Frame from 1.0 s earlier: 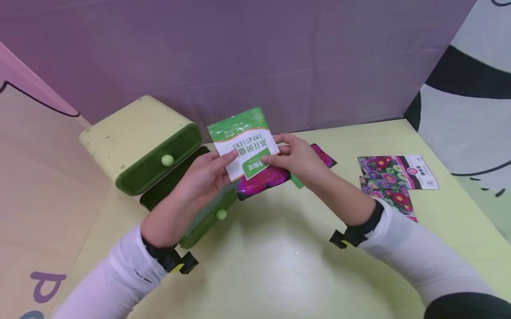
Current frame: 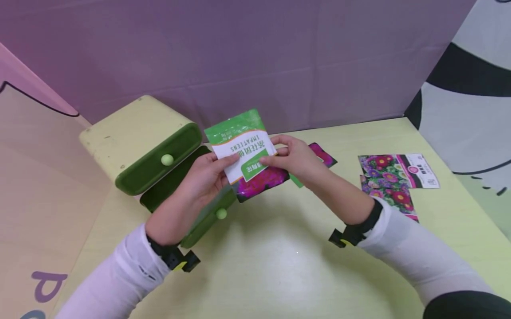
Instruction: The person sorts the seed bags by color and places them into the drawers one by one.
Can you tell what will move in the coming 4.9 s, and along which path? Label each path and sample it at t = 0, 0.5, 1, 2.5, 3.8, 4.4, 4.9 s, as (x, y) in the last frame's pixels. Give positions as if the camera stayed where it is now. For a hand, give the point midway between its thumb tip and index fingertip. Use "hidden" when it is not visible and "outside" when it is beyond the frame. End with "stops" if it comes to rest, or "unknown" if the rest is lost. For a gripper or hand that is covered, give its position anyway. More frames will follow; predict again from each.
green and white seed bag: (246, 154) (227, 154) (209, 172) (199, 184) (196, 189) (197, 191) (206, 191)
green and white seed bag: (320, 157) (320, 157) (320, 157) (305, 164) (307, 163) (308, 162) (309, 157)
left hand: (240, 154) (220, 154) (197, 167) (185, 182) (175, 182) (179, 176) (187, 173)
right hand: (263, 153) (281, 138) (311, 131) (326, 158) (327, 159) (326, 162) (330, 154)

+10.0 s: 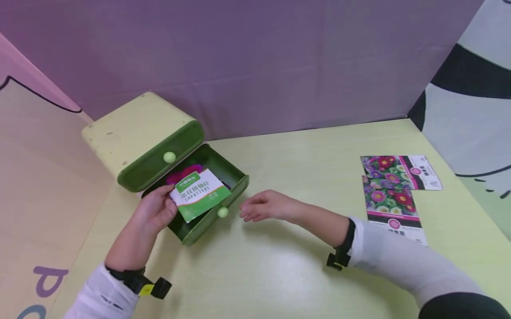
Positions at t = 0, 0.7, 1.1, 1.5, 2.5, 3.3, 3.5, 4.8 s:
green drawer with round knob: (200, 202) (200, 202) (200, 202) (200, 202) (197, 197) (196, 196) (194, 195) (177, 181)
left hand: (179, 182) (176, 176) (173, 172) (171, 173) (123, 127) (134, 140) stops
right hand: (244, 209) (228, 219) (227, 219) (227, 219) (225, 218) (221, 214) (215, 209) (185, 181)

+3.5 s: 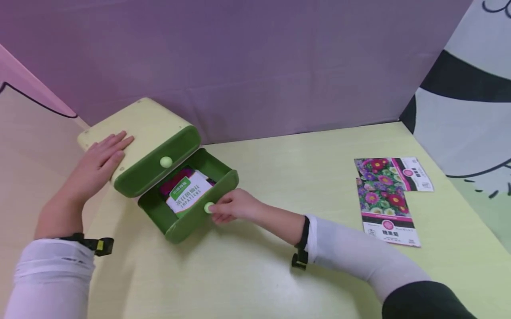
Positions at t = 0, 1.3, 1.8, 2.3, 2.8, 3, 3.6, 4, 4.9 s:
green drawer with round knob: (190, 198) (173, 184) (159, 194) (159, 194) (159, 194) (159, 194) hidden hidden hidden
green drawer with round knob: (159, 161) (159, 161) (159, 161) (159, 161) (158, 162) (160, 164) (168, 172) (172, 176) hidden
right hand: (211, 213) (182, 185) (183, 175) (163, 169) (164, 163) (167, 167) (186, 182) (195, 190) unknown

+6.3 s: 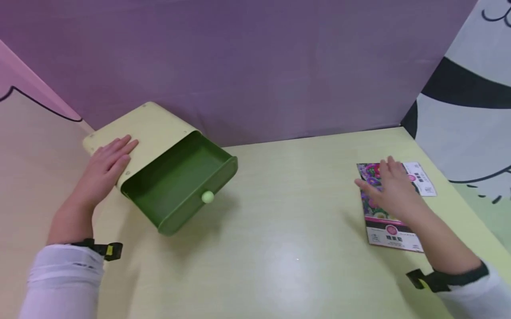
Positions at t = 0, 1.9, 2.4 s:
right hand: (370, 169) (396, 218) unknown

